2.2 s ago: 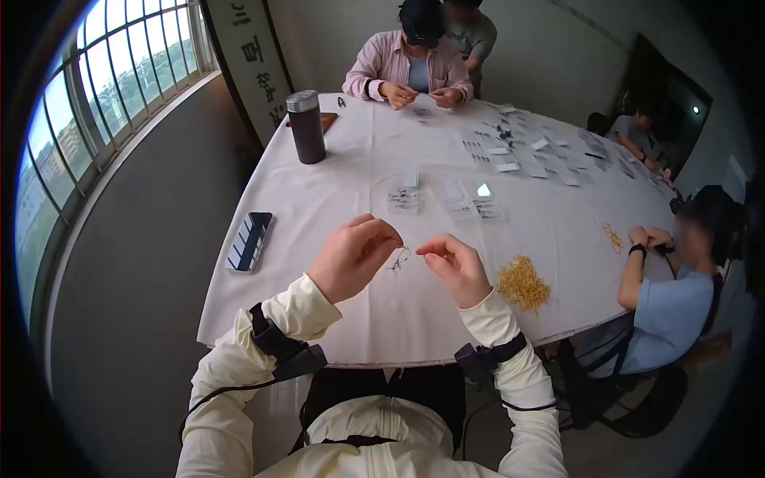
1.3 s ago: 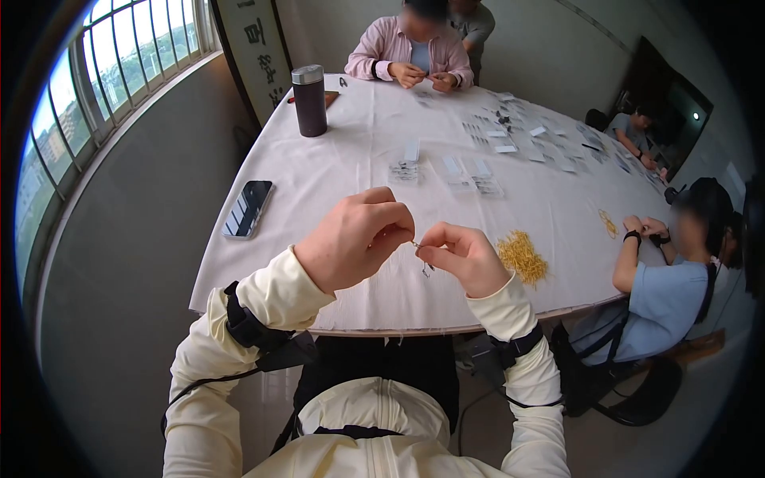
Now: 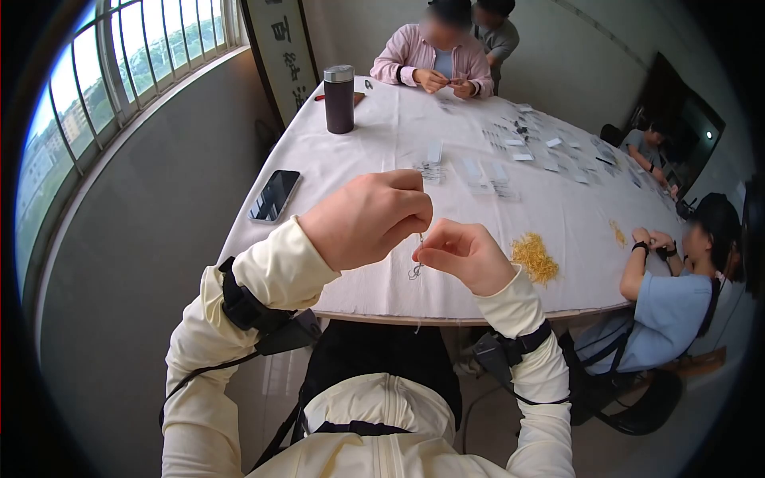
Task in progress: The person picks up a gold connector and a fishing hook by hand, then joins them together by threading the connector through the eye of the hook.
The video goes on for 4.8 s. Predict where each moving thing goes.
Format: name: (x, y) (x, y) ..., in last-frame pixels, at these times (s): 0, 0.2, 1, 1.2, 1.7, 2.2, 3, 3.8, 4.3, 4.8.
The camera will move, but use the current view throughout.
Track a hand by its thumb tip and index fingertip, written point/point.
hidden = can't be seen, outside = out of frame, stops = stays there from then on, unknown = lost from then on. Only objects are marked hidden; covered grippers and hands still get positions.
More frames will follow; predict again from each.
double fishing hook rig with gold connector: (417, 263) (416, 251) (413, 243) (413, 242) (425, 222) (606, 254) hidden (573, 217) stops
small gold connector: hidden hidden hidden hidden hidden hidden hidden hidden (444, 212) (423, 210)
left hand: (417, 224)/(417, 222) (416, 212)/(416, 209) (406, 210)/(410, 205) (407, 207)/(409, 205) (412, 197)/(415, 189) (408, 204)/(410, 205) (407, 209)/(410, 208) (405, 212)/(409, 208) (422, 214)/(425, 210) (417, 213)/(418, 214)
right hand: (420, 256)/(417, 252) (416, 244)/(414, 242) (421, 229)/(421, 227) (416, 226)/(419, 223) (428, 217)/(431, 217) (606, 239)/(605, 241) (573, 224)/(575, 216) (521, 228)/(520, 221) (449, 212)/(451, 206) (479, 177)/(474, 169)

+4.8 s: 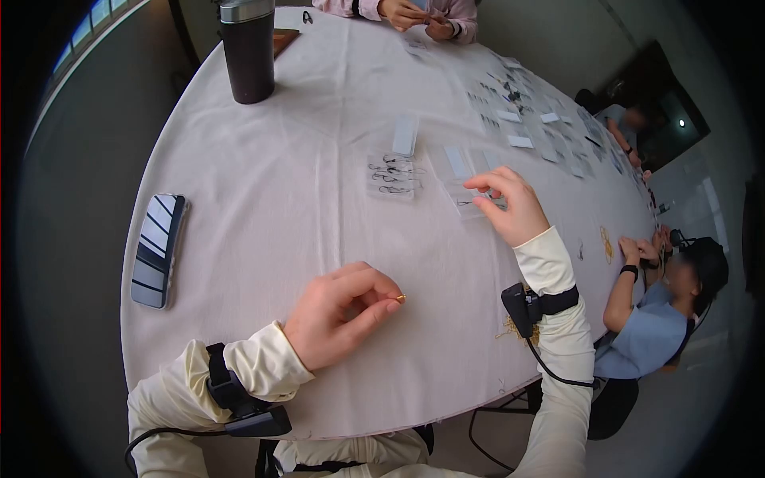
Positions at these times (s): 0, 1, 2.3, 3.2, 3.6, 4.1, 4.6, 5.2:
small gold connector: (400, 298) (401, 296) (396, 293) (398, 301) (396, 291) (381, 282) (389, 271) (396, 282)
dark fishing hook rig with line loop: (466, 203) (464, 223) (424, 313) (424, 313) (424, 313) (413, 310) (422, 301) (410, 295)
dark fishing hook rig with line loop: hidden (483, 215) (445, 288) stops
clear plastic hook box with white label: (461, 179) (461, 179) (465, 180) (600, 224) (594, 220) (582, 212) stops
left hand: (390, 304)/(391, 304) (390, 306)/(389, 304) (388, 305)/(386, 305) (391, 308)/(389, 307) (391, 307)/(388, 298) (380, 295)/(377, 286) (386, 291)/(383, 280) (389, 300)/(389, 288)
right hand: (480, 199)/(473, 185) (487, 214)/(490, 210) (464, 216)/(480, 201) (593, 247)/(596, 241) (585, 239)/(587, 221) (426, 309)/(427, 303) (422, 295)/(427, 285) (414, 293)/(418, 285)

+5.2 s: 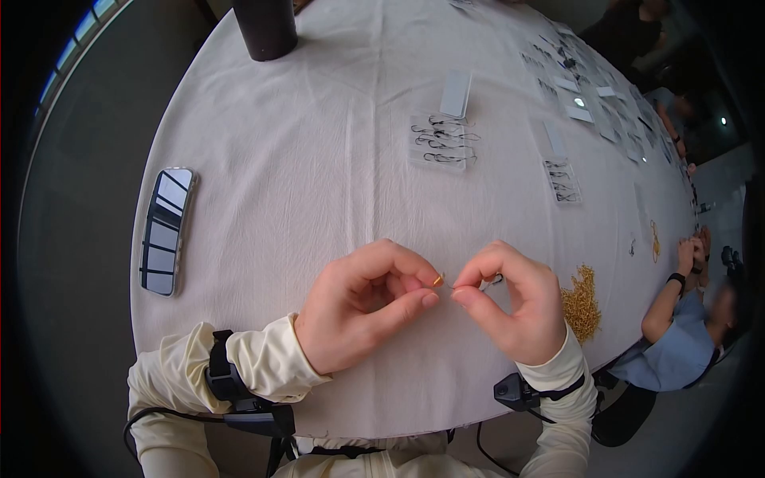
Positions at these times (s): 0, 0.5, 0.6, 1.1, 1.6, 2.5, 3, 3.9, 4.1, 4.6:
dark fishing hook rig with line loop: (453, 290) (460, 290) (461, 290) (468, 290) (461, 285) (437, 275) (464, 294) hidden hidden (440, 270)
left hand: (428, 301)/(429, 286) (418, 298)/(425, 290) (419, 300)/(427, 289) (420, 303)/(430, 290) (419, 286)/(419, 276) (415, 286)/(418, 277) (425, 300)/(435, 288) (426, 285)/(425, 285) (423, 278)/(425, 279) (421, 275)/(422, 276)
right hand: (459, 294)/(465, 285) (449, 286)/(450, 281) (451, 282)/(451, 277) (465, 269)/(457, 266) (461, 266)/(457, 266) (438, 268)/(439, 269) (453, 266)/(451, 263) (449, 270)/(449, 270) (448, 267)/(451, 268) (449, 268)/(448, 262)

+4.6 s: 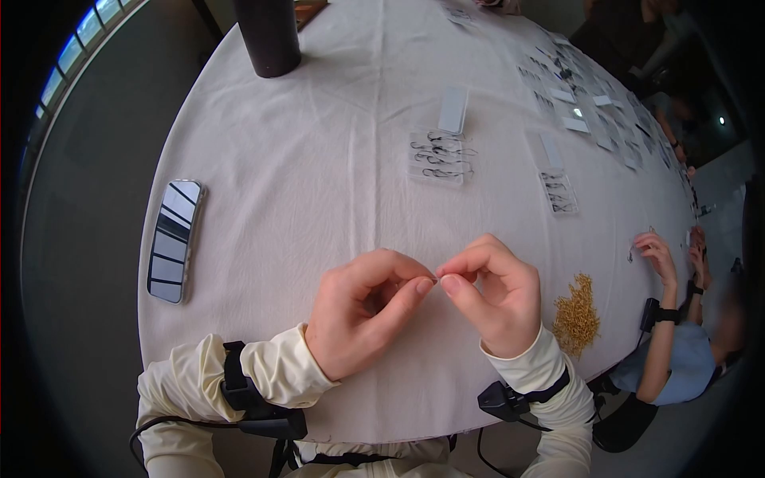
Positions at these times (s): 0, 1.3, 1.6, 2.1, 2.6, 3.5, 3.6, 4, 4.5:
small gold connector: (435, 281) hidden hidden hidden (398, 311) (395, 319) (393, 315) hidden hidden
dark fishing hook rig with line loop: (439, 281) hidden hidden (438, 284) (422, 290) (432, 308) (438, 297) (444, 281) (437, 276)
left hand: (420, 285)/(421, 286) (423, 300)/(420, 294) (422, 298)/(419, 292) (422, 292)/(419, 289) (413, 266)/(414, 274) (412, 273)/(422, 285) (409, 269)/(418, 281) (423, 281)/(414, 285) (421, 280)/(408, 280)
right hand: (446, 278)/(445, 273) (439, 293)/(447, 282) (442, 283)/(445, 278) (447, 285)/(454, 280) (452, 287)/(444, 276) (438, 310)/(446, 302) (443, 301)/(453, 292) (459, 278)/(466, 276) (453, 275)/(461, 277)

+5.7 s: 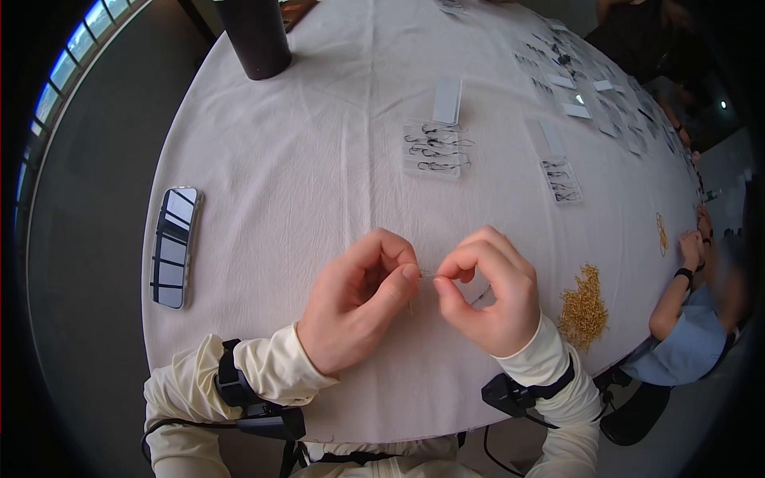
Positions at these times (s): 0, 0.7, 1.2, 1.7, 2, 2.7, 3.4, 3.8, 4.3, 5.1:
small gold connector: (411, 310) hidden hidden hidden hidden hidden (387, 298) (392, 306) (394, 306) (404, 321)
dark fishing hook rig with line loop: (428, 276) (435, 291) (437, 296) (436, 290) (435, 286) (433, 278) (417, 286) (422, 295) (423, 295) (436, 297)
left hand: (413, 274)/(412, 274) (424, 308)/(417, 299) (428, 310)/(421, 306) (424, 298)/(415, 299) (422, 297)/(412, 299) (424, 286)/(414, 289) (397, 248)/(400, 260) (399, 257)/(411, 264) (400, 258)/(412, 264) (414, 275)/(418, 286)
right hand: (439, 280)/(449, 273) (443, 291)/(454, 285) (448, 288)/(453, 286) (434, 291)/(440, 279) (439, 284)/(443, 280) (443, 280)/(452, 279) (438, 291)/(436, 271) (423, 307)/(439, 288) (434, 297)/(442, 287) (445, 295)/(456, 297)

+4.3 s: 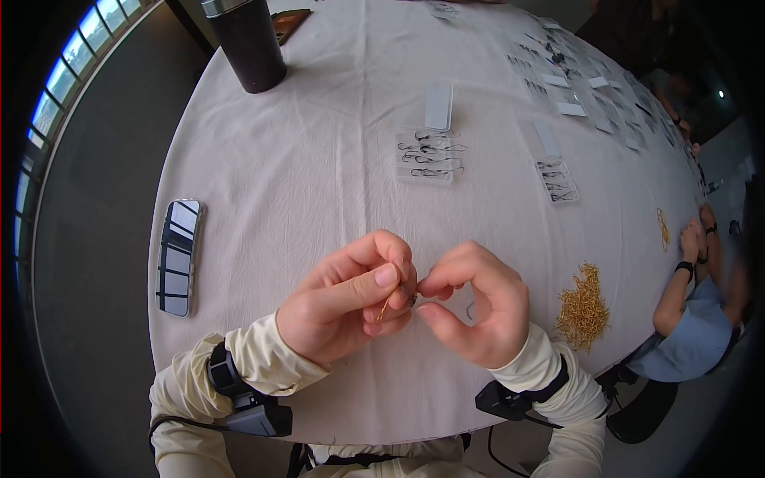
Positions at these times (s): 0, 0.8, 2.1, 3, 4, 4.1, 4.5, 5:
small gold connector: (384, 310) (394, 324) (390, 331) (394, 308) (432, 284) (430, 286) (428, 288) hidden
dark fishing hook rig with line loop: (412, 299) (426, 300) (417, 300) (426, 279) (425, 281) (424, 280) (425, 279) (415, 270)
left hand: (388, 264)/(400, 269) (402, 279)/(408, 290) (403, 292)/(400, 295) (402, 268)/(397, 270) (407, 297)/(410, 290) (406, 294)/(409, 289) (409, 293)/(410, 288) (405, 285)/(403, 276)
right hand: (425, 300)/(432, 290) (437, 298)/(445, 300) (424, 302)/(419, 279) (442, 287)/(440, 279) (434, 290)/(442, 289) (432, 294)/(441, 290) (431, 292)/(433, 282) (428, 297)/(420, 276)

